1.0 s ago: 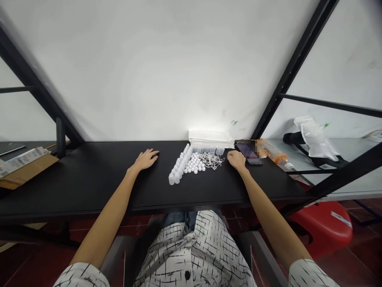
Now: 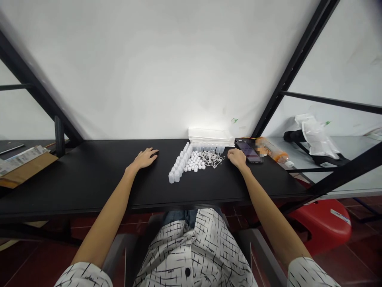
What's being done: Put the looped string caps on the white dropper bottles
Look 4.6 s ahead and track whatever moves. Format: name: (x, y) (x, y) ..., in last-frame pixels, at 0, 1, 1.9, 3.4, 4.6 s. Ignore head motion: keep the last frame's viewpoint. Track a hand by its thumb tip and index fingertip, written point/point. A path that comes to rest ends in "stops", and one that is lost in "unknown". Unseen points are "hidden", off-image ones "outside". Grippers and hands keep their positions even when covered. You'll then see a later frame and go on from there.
white dropper bottle: (171, 178) (171, 178) (171, 178) (168, 134) (180, 145)
left hand: (157, 155)/(157, 150) (157, 155)/(158, 151) (166, 162)/(165, 156) (172, 134)/(171, 129) (183, 143)/(183, 139)
right hand: (232, 156)/(227, 158) (232, 156)/(228, 158) (232, 157)/(228, 159) (217, 160)/(217, 159) (217, 138)/(218, 140)

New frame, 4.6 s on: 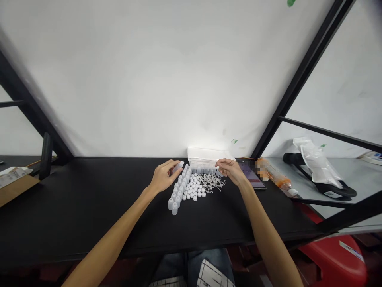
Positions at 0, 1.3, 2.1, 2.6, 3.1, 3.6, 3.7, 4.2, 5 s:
white dropper bottle: (178, 167) (177, 167) (181, 171) (180, 170) (183, 171) (184, 172) (183, 172) (181, 173) (183, 171)
white looped string: (217, 169) (181, 167) (186, 167) (186, 167) (187, 170) (188, 171) (188, 172) (184, 172) (186, 170)
left hand: (181, 168)/(181, 163) (179, 169)/(183, 163) (184, 173)/(186, 166) (183, 172)/(184, 166) (184, 173)/(187, 167) (185, 174)/(188, 169) (183, 172)/(188, 171) (181, 166)/(183, 176) (184, 170)/(188, 173)
right hand: (218, 164)/(218, 164) (181, 168)/(182, 166) (186, 169)/(184, 170) (186, 170)/(186, 169) (185, 173)/(185, 170) (188, 174)/(186, 174) (187, 176)/(186, 176) (182, 178)/(182, 172) (187, 173)/(185, 169)

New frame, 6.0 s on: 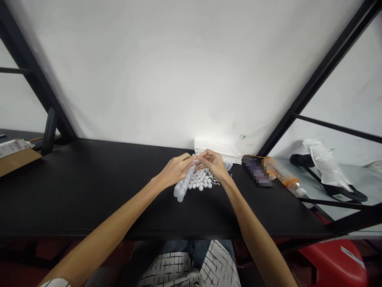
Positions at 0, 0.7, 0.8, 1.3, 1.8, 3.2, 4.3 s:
white dropper bottle: (192, 160) (192, 162) (193, 161) (193, 161) (183, 149) (179, 156) (188, 161)
white looped string: (196, 157) (197, 159) (197, 159) (198, 157) (185, 144) (182, 154) (191, 159)
white nozzle cap: hidden hidden hidden hidden hidden (202, 159) (193, 159)
left hand: (193, 163)/(199, 159) (193, 163)/(199, 160) (194, 163)/(199, 160) (192, 163)/(200, 156) (186, 147)/(187, 141) (180, 155)/(178, 161) (188, 159)/(189, 161)
right hand: (197, 158)/(199, 160) (197, 162)/(196, 159) (198, 162)/(197, 160) (198, 161)/(198, 159) (215, 144)/(207, 145) (202, 155)/(203, 158) (196, 157)/(199, 160)

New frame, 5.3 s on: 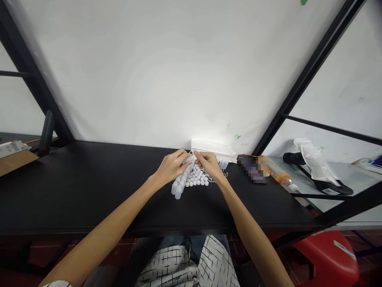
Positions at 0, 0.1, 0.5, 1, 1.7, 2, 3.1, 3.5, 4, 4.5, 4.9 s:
white looped string: (192, 155) (193, 155) (191, 155) (194, 156) (193, 157) (194, 155) hidden hidden hidden (192, 146) (198, 150)
white nozzle cap: (193, 158) (194, 158) (192, 156) (195, 158) (194, 159) (194, 157) (191, 158) (192, 158) (194, 155) (189, 149) (194, 154)
left hand: (191, 161)/(191, 158) (191, 161)/(191, 158) (189, 158)/(189, 155) (193, 163)/(189, 159) (190, 161)/(192, 158) (192, 160)/(192, 156) (188, 160)/(190, 155) (188, 162)/(190, 157) (194, 160)/(194, 154) (191, 153)/(195, 156) (193, 159)/(198, 148)
right hand: (194, 152)/(197, 164) (194, 152)/(196, 159) (193, 158)/(192, 157) (195, 152)/(199, 165) (194, 156)/(196, 164) (195, 155)/(196, 159) (190, 160)/(192, 158) (191, 162)/(191, 158) (204, 149)/(199, 148) (196, 159)/(195, 154) (203, 151)/(201, 150)

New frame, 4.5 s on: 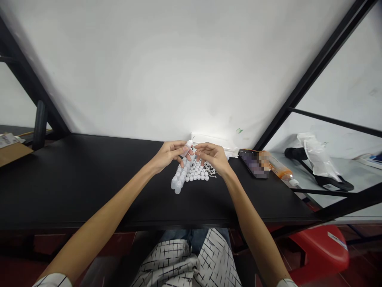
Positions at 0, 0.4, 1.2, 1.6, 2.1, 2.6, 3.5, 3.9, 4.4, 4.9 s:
white dropper bottle: (186, 150) (191, 153) (192, 153) (192, 153) (192, 153) (193, 154) (169, 134) (152, 138) (142, 143) (140, 146)
white looped string: (192, 140) (198, 144) (197, 145) (197, 146) (197, 146) (198, 146) (171, 126) (155, 132) (142, 138) hidden
white nozzle cap: (189, 143) (194, 148) (195, 149) (194, 149) (194, 150) (195, 150) (170, 130) (154, 135) (142, 141) (140, 142)
left hand: (191, 148)/(196, 150) (193, 154)/(199, 142) (192, 150)/(199, 146) (192, 151)/(199, 147) (192, 151)/(199, 146) (191, 153)/(197, 147) (174, 134)/(173, 133) (156, 138)/(153, 135) (145, 146)/(144, 145) (142, 150)/(141, 145)
right hand: (197, 153)/(195, 149) (203, 145)/(201, 144) (201, 146)/(198, 146) (201, 146)/(198, 145) (201, 146)/(198, 146) (200, 148)/(198, 148) (210, 142)/(209, 136) (208, 146)/(206, 146) (209, 146)/(206, 148) (207, 149)/(204, 152)

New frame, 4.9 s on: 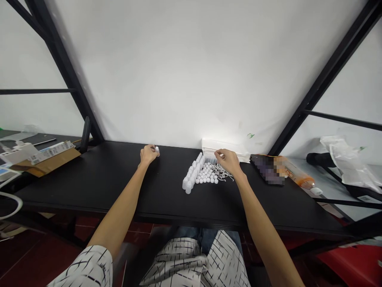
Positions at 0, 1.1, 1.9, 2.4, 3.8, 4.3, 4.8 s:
white dropper bottle: (156, 151) (152, 159) stops
white dropper bottle: (188, 188) (188, 188) (188, 188) (189, 187) (178, 155) (180, 156) (183, 159)
white nozzle cap: (157, 147) (151, 155) stops
left hand: (158, 154)/(157, 150) (155, 163)/(154, 150) (187, 172)/(184, 169) (192, 190)/(192, 186) (183, 146)/(188, 149) (185, 149)/(190, 151) (189, 154)/(194, 155)
right hand: (216, 154)/(214, 157) (215, 168)/(216, 170) (214, 177)/(215, 177) (215, 171)/(218, 174) (219, 159)/(220, 161) (219, 157)/(220, 158) (219, 152)/(222, 155)

